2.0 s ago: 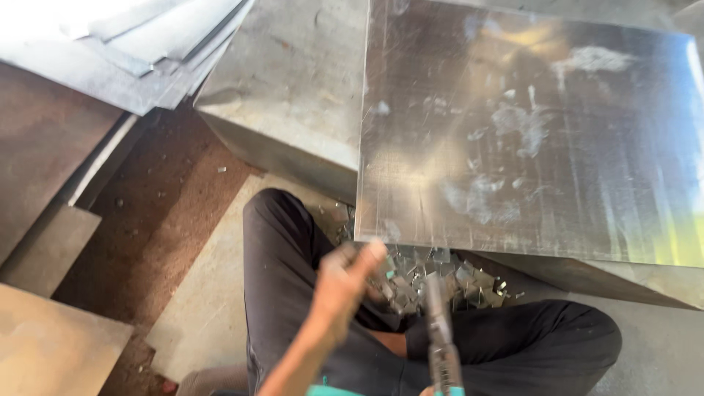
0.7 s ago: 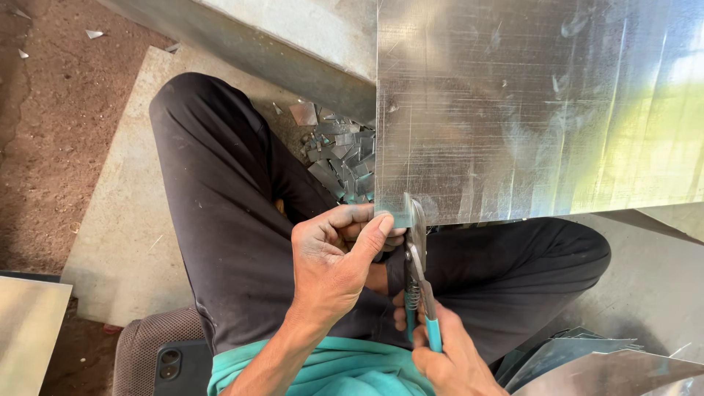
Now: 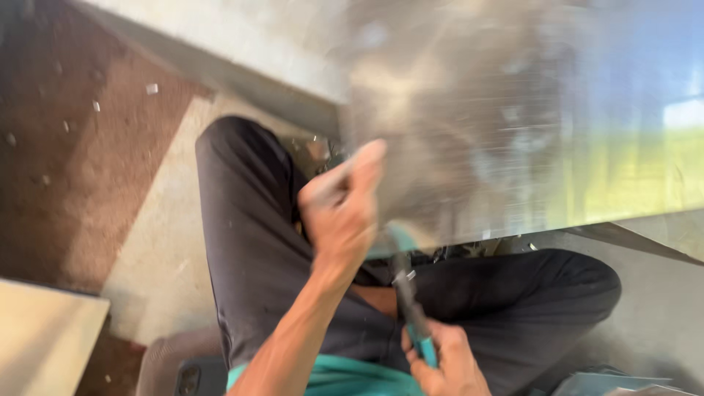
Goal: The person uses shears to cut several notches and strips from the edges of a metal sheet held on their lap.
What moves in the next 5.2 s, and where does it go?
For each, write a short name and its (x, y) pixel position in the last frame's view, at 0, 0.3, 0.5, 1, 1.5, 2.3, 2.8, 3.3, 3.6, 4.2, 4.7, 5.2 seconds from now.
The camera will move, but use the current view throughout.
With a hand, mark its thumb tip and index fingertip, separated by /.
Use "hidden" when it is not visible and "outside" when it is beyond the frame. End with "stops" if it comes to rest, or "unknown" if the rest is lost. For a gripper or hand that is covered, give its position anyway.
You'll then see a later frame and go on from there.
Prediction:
teal-handled metal shears: (408, 297) (441, 316) (462, 319) (471, 308) (465, 306) (472, 309) (460, 309) (416, 282) (419, 280) (422, 285) (488, 342) (489, 322)
shiny metal sheet with white patches: (528, 116) (355, 85) (358, 105) (418, 138) (411, 136) (365, 84) (532, 110) (519, 119) (511, 118) (526, 111) (412, 119) (481, 137)
left hand: (369, 151)/(371, 190) (373, 229)/(393, 234) (451, 244)/(443, 233) (488, 243)/(469, 222) (485, 244)/(469, 227) (309, 196)/(313, 195) (363, 217)/(373, 214) (386, 217)/(390, 213) (386, 216)/(391, 212) (408, 128)/(392, 179) (489, 251)/(480, 258) (526, 262)/(504, 221)
right hand: (419, 344)/(420, 314) (456, 390)/(427, 333) (448, 393)/(432, 334) (462, 377)/(443, 313) (442, 360)/(434, 344) (468, 362)/(464, 355) (448, 374)/(437, 356) (422, 357)/(394, 303) (428, 355)/(409, 301) (420, 344)/(420, 340) outside/(446, 347) (480, 392)/(458, 326)

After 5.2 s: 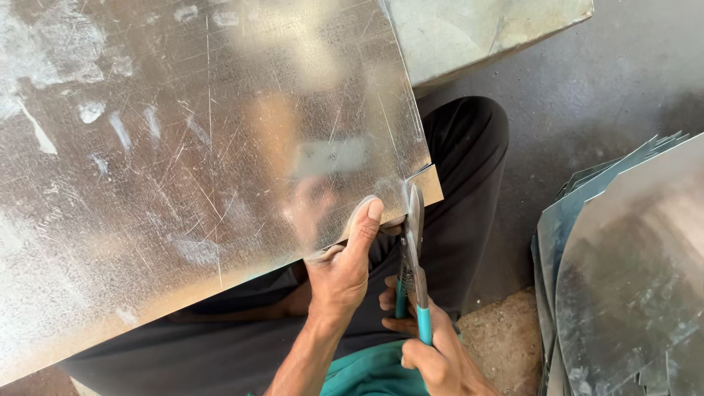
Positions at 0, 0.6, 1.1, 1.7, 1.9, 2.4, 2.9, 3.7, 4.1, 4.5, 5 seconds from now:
teal-handled metal shears: (412, 264) (417, 247) (429, 251) (413, 264) (403, 258) (293, 282) (275, 280) (372, 288) (395, 262) (380, 251) (417, 234)
shiny metal sheet with white patches: (204, 137) (141, 106) (66, 116) (78, 118) (190, 46) (105, 101) (88, 131) (45, 179) (161, 160) (156, 170) (134, 174)
left hand: (375, 210)/(334, 179) (358, 207)/(351, 199) (376, 198)/(379, 184) outside (191, 218)/(199, 215) (135, 297)/(146, 279) (128, 294)/(140, 279) (170, 277)/(219, 273) (332, 202)/(329, 187) (323, 204)/(325, 188) (306, 205)/(286, 182)
right hand: (413, 351)/(394, 280) (423, 304)/(425, 274) (432, 309)/(422, 297) (426, 312)/(421, 313) (419, 316)/(404, 312) (322, 351)/(298, 300) (304, 358)/(280, 323) (410, 368)/(375, 337) (401, 344)/(379, 289) (382, 333)/(361, 288) (442, 278)/(447, 260)

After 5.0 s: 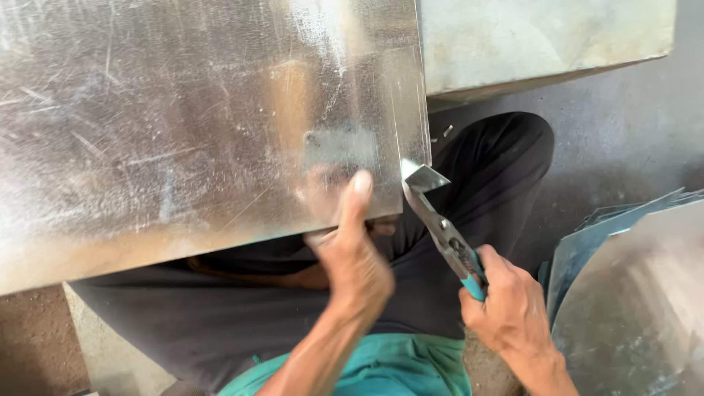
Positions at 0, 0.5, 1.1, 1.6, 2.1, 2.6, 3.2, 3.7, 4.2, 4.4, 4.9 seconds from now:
teal-handled metal shears: (449, 240) (423, 270) (334, 290) (255, 279) (264, 276) (350, 316) (462, 283) (461, 270) (414, 349) stops
shiny metal sheet with white patches: (209, 121) (111, 120) (271, 54) (198, 60) (195, 66) (164, 81) (300, 91) (296, 77) (53, 18) outside outside
left hand: (374, 190)/(351, 163) (327, 240)/(304, 206) (231, 223)/(244, 214) (224, 225)/(238, 213) (215, 212)/(227, 217) (210, 217)/(246, 262) (426, 206)/(414, 179) (431, 205)/(420, 186) (440, 218)/(418, 196) (407, 220)/(379, 187) outside
right hand: (467, 287)/(474, 271) (440, 302)/(440, 293) (395, 342)/(378, 302) (337, 339)/(326, 270) (343, 317)/(344, 312) (420, 354)/(391, 325) (415, 351)/(399, 280) (411, 318)/(411, 305) (437, 329)/(450, 304) (471, 229)/(469, 208) (159, 206)/(162, 199)

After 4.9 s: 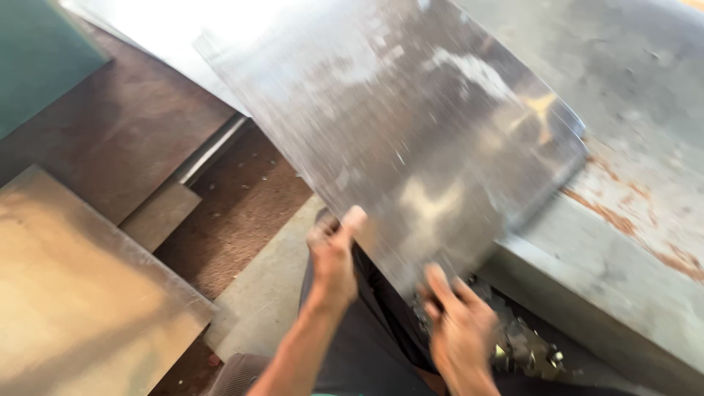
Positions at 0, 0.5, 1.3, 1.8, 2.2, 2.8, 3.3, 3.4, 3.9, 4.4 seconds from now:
teal-handled metal shears: outside outside outside outside outside outside outside (499, 349) (517, 370) (519, 386)
shiny metal sheet with white patches: (396, 126) (388, 42) stops
shiny metal sheet with finger smudges: (83, 297) (83, 297) outside (18, 362) (195, 201) (583, 233) (690, 189) (675, 190) (656, 200) (667, 198)
left hand: (360, 218)/(361, 209) (255, 192)/(261, 179) outside/(105, 395) outside/(131, 392) (212, 354)/(216, 339) (496, 305)/(490, 309) (576, 270)/(569, 244) (566, 273)/(582, 238) (514, 179)/(509, 152) (462, 223)/(452, 221)
right hand: (439, 280)/(435, 276) (308, 118)/(300, 109) (193, 289)/(220, 259) (167, 295)/(176, 296) (306, 299)/(309, 298) outside/(667, 388) (589, 377)/(578, 371) (505, 381)/(523, 366) (502, 379)/outside outside

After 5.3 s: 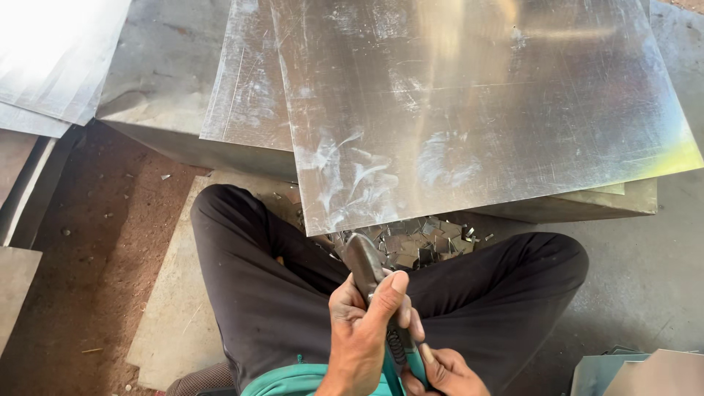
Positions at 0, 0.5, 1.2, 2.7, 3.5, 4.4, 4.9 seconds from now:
teal-handled metal shears: (387, 314) (381, 312) (426, 304) (421, 317) (476, 346) (464, 306) (479, 320)
shiny metal sheet with finger smudges: (479, 88) (479, 88) (479, 88) (437, 132) (344, 128) (365, 164) (341, 150)
left hand: (398, 278)/(397, 286) (391, 267)/(392, 276) (348, 255)/(364, 274) (352, 235)/(357, 234) (397, 219)/(395, 233) (460, 237)/(459, 230) (469, 228)/(464, 228)
right hand: (428, 350)/(416, 382) (421, 350)/(411, 378) (426, 327)/(406, 330) (422, 375)/(411, 358) outside/(448, 379) (446, 354)/(436, 328) (482, 365)/(484, 358)

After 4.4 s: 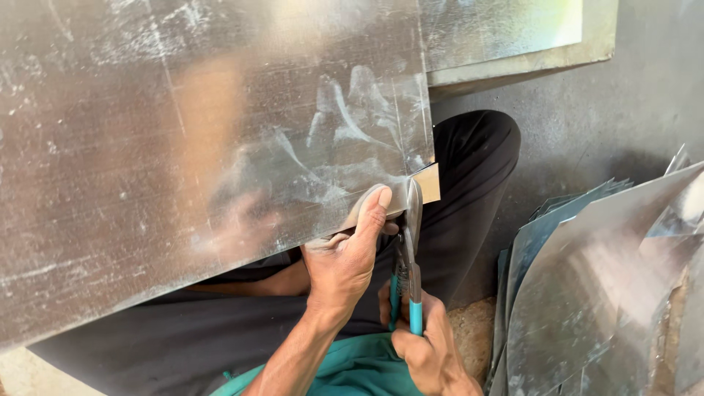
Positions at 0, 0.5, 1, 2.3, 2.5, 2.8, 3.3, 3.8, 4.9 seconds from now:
teal-handled metal shears: (408, 259) (427, 259) (427, 259) (322, 271) (327, 272) (390, 292) (423, 281) (426, 277) (447, 280)
shiny metal sheet with finger smudges: (209, 132) (157, 121) (57, 121) (319, 55) (337, 50) (198, 56) (270, 79) (285, 85) (172, 93)
left hand: (383, 200)/(380, 186) (391, 191)/(385, 184) outside (212, 240)/(225, 236) (171, 158)/(192, 209) (217, 212)/(249, 251) (423, 220)/(405, 199) (430, 224)/(400, 186) outside
right hand: (401, 337)/(384, 300) (440, 311)/(441, 301) (423, 312)/(419, 307) (341, 346)/(335, 333) (343, 343)/(346, 337) (424, 356)/(401, 337) (414, 367)/(408, 325) (414, 341)/(414, 316) (456, 325)/(456, 318)

